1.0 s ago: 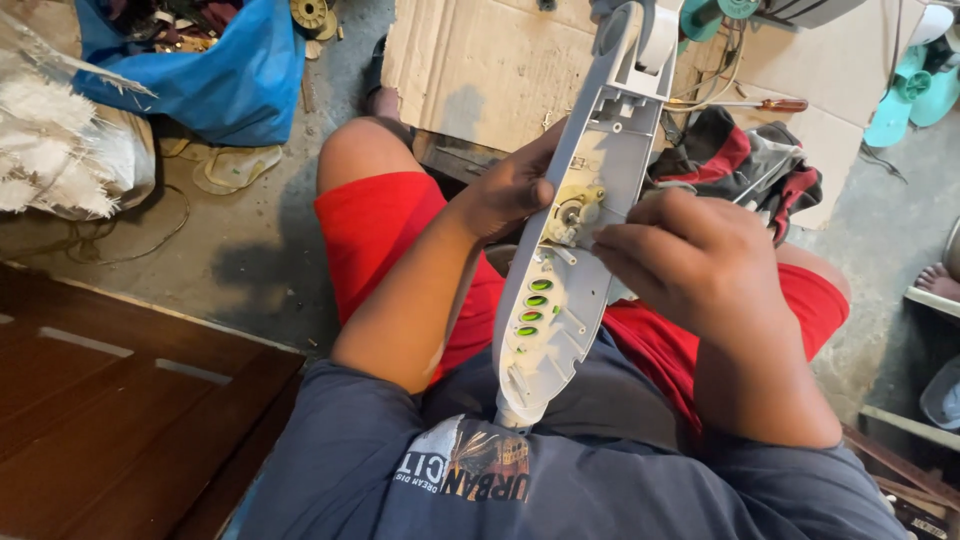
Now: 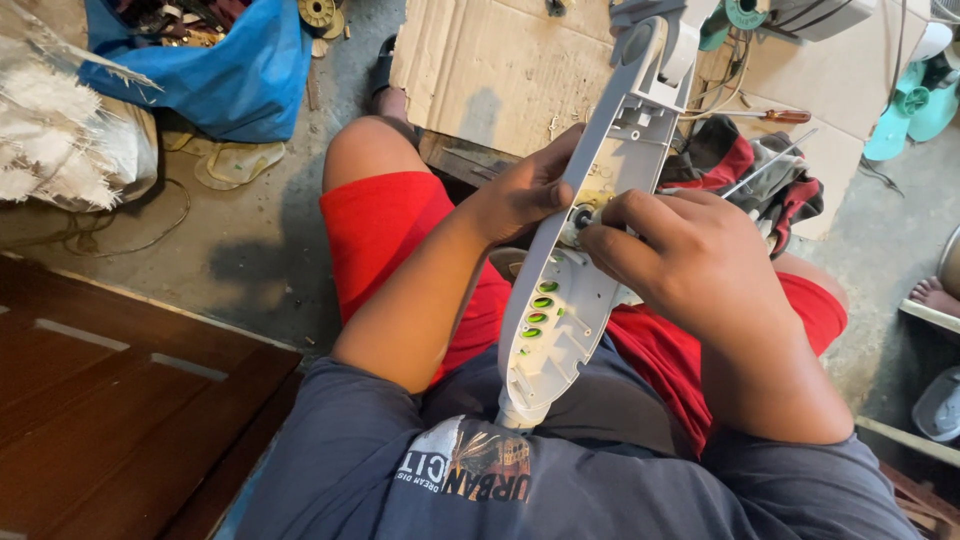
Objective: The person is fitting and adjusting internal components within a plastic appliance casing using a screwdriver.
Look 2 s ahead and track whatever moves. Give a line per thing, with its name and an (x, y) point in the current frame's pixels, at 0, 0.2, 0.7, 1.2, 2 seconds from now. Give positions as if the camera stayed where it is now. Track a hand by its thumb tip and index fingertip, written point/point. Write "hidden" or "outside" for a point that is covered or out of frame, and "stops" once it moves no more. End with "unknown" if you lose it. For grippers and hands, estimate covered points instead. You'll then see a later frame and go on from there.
long thin metal screwdriver: (744, 180) (741, 173) (734, 168) (714, 174) (682, 183)
right hand: (602, 244)/(598, 232) (607, 245)/(598, 231) (614, 247)/(596, 228) (631, 248)/(661, 242) (601, 249)/(594, 237)

